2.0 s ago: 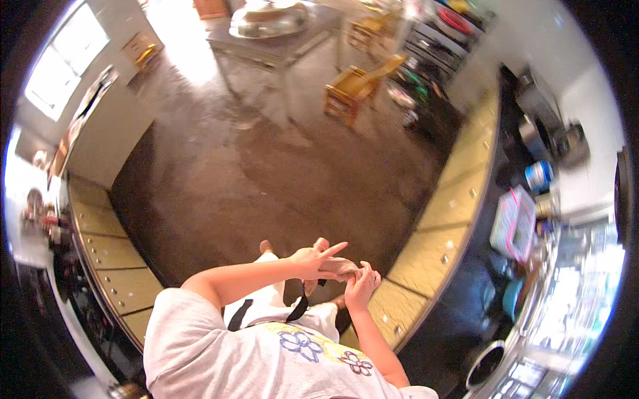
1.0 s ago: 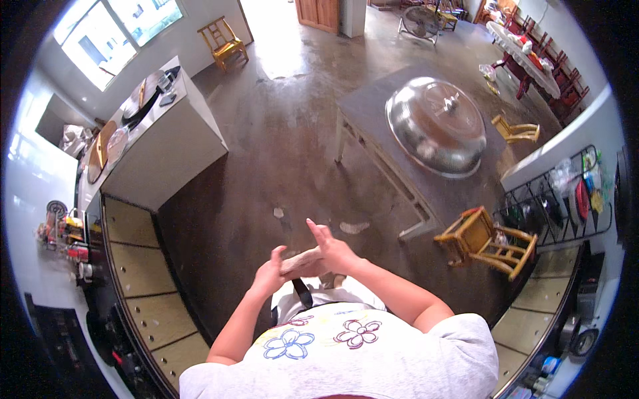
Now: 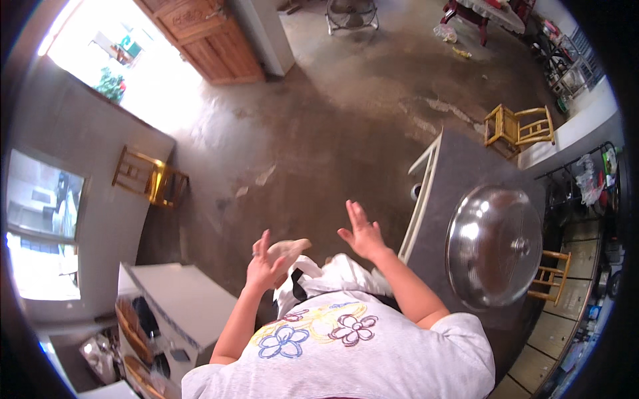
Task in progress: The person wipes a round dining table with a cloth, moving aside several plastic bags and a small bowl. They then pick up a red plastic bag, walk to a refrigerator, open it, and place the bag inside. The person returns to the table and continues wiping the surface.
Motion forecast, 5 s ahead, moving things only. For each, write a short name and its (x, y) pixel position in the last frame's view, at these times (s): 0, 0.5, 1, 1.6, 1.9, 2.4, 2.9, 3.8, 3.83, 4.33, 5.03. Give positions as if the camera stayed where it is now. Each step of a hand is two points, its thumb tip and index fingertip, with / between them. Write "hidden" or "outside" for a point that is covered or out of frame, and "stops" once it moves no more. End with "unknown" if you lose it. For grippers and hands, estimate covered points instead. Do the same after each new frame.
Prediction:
beige wiping cloth: (288, 250) (292, 102) (389, 43) (417, 3) outside outside outside outside outside outside outside
left hand: (284, 260)/(265, 233) (312, 122)/(316, 114) (383, 35)/(385, 29) outside outside outside outside outside outside outside outside
right hand: (338, 233)/(349, 203) (366, 126)/(360, 117) (389, 57)/(404, 54) (423, 7)/(423, 9) outside/(444, 0) outside outside outside outside outside outside

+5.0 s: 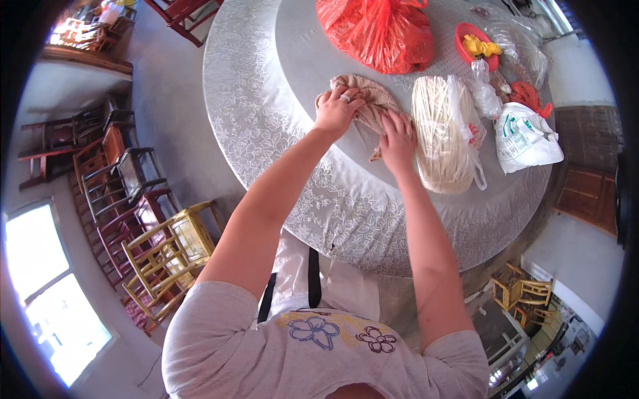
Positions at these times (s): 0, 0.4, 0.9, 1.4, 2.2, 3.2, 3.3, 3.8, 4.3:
beige wiping cloth: (369, 102) (342, 172) (267, 181) (266, 199) (297, 103) (219, 113) (250, 90) (228, 70) (262, 48)
left hand: (356, 118)/(362, 109) (313, 168)/(330, 162) (254, 176)/(266, 168) (245, 190)/(261, 184) (276, 101)/(293, 99) (219, 94)/(225, 99) (245, 74)/(252, 77) (229, 54)/(235, 57) (258, 36)/(263, 38)
right hand: (384, 140)/(382, 121) (340, 199)/(342, 178) (281, 206)/(272, 184) (273, 213)/(264, 200) (294, 134)/(296, 117) (222, 126)/(228, 119) (240, 108)/(249, 98) (221, 86)/(227, 79) (245, 65)/(258, 58)

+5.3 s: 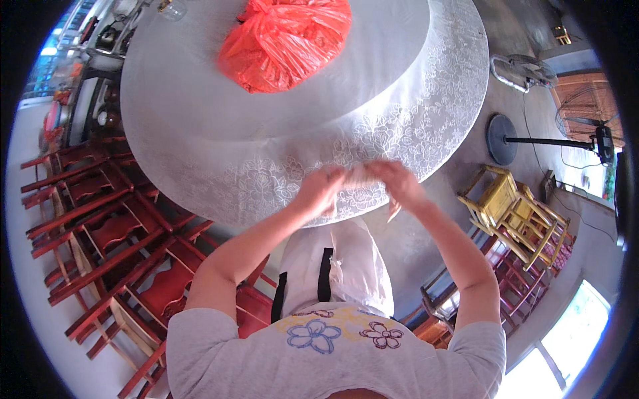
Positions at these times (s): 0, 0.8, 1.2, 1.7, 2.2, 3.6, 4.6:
beige wiping cloth: (359, 180) (365, 61) (367, 61) (383, 73) (401, 113) (253, 177) (168, 144)
left hand: (340, 193)/(346, 177) (349, 111)/(363, 79) (364, 108)/(368, 78) (373, 125)/(388, 103) (397, 152)/(412, 139) (245, 204)/(253, 195) (153, 159)/(161, 152)
right hand: (384, 187)/(367, 172) (391, 73)/(374, 56) (380, 63)/(377, 45) (384, 85)/(388, 67) (416, 123)/(413, 106) (269, 192)/(265, 181) (172, 160)/(169, 149)

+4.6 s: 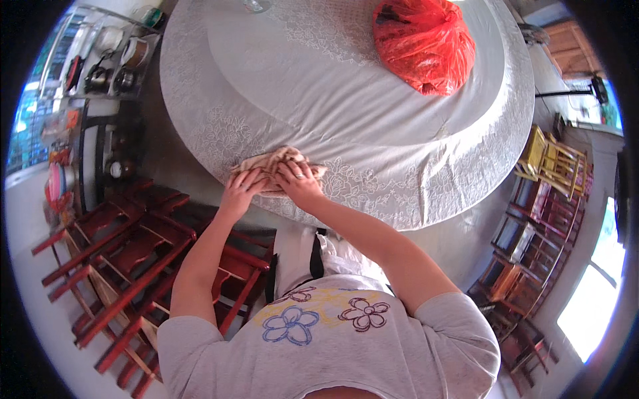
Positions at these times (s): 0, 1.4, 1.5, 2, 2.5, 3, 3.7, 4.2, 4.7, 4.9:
beige wiping cloth: (276, 170) (210, 109) (211, 108) (296, 196) (211, 99) (194, 53) (336, 19) (284, 94) (351, 112) (330, 107)
left hand: (256, 193)/(267, 181) (193, 123)/(205, 117) (197, 125)/(208, 120) (279, 199)/(294, 202) (194, 104)/(207, 105) (184, 60)/(195, 58) (324, 25)/(341, 22) (254, 99)/(270, 101) (323, 114)/(341, 119) (314, 103)/(335, 91)
right hand: (290, 187)/(280, 176) (220, 131)/(217, 116) (221, 134)/(219, 118) (308, 219)/(314, 207) (207, 127)/(208, 106) (191, 81)/(194, 63) (356, 49)/(358, 30) (285, 121)/(285, 109) (354, 148)/(358, 132) (352, 139)/(365, 123)

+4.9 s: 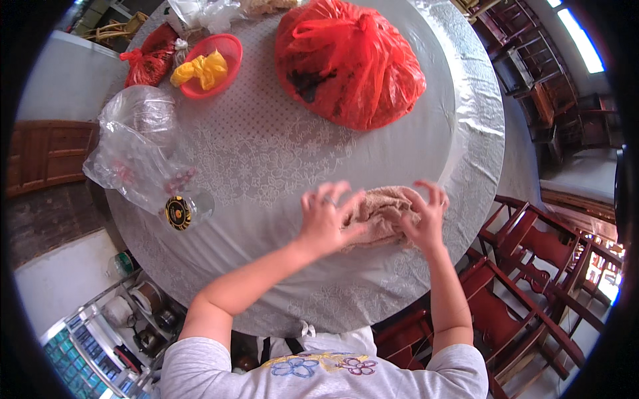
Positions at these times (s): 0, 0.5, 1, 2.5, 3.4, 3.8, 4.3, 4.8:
beige wiping cloth: (381, 214) (368, 221) (368, 221) (369, 184) (412, 118) (382, 61) (386, 240) (324, 86)
large red plastic bag: (349, 65) (345, 60) (298, 123) (260, 170) stops
left hand: (358, 218)/(359, 191) (310, 59)/(292, 55) (254, 128)/(245, 108) (370, 223)/(377, 199) (404, 160)/(413, 141) (369, 88)/(378, 69) (377, 259)/(386, 243) (361, 139)/(344, 112)
right hand: (412, 206)/(408, 185) (395, 58)/(396, 58) (336, 140)/(333, 112) (395, 183)/(376, 179) (437, 132)/(424, 119) (408, 71)/(394, 57) (411, 228)/(400, 227) (317, 95)/(305, 87)

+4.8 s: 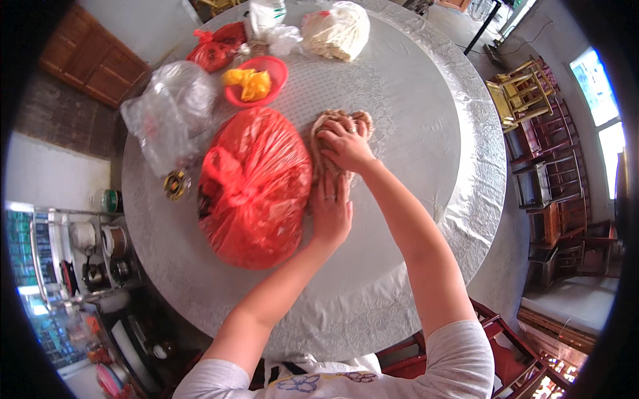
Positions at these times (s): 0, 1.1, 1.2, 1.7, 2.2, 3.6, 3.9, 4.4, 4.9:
beige wiping cloth: (337, 143) (376, 201) (378, 199) (374, 224) (374, 224) (374, 224) hidden hidden hidden
large red plastic bag: (255, 188) (255, 188) (255, 188) (255, 188) (248, 199) (550, 308) (568, 297) (575, 307) (555, 357)
left hand: (350, 200)/(345, 172) (372, 246)/(379, 229) (374, 239)/(381, 221) (242, 267)/(218, 262) (236, 225)/(213, 216) (552, 296)/(558, 287) (571, 286)/(575, 282) (578, 299)/(580, 299) (558, 354)/(559, 356)
right hand: (330, 148)/(324, 136) (392, 202)/(386, 188) (395, 192)/(390, 178) (301, 145)/(321, 121) (274, 176)/(274, 147) (551, 318)/(558, 314) (566, 306)/(569, 309) (572, 316)/(572, 321) (550, 363)/(547, 370)

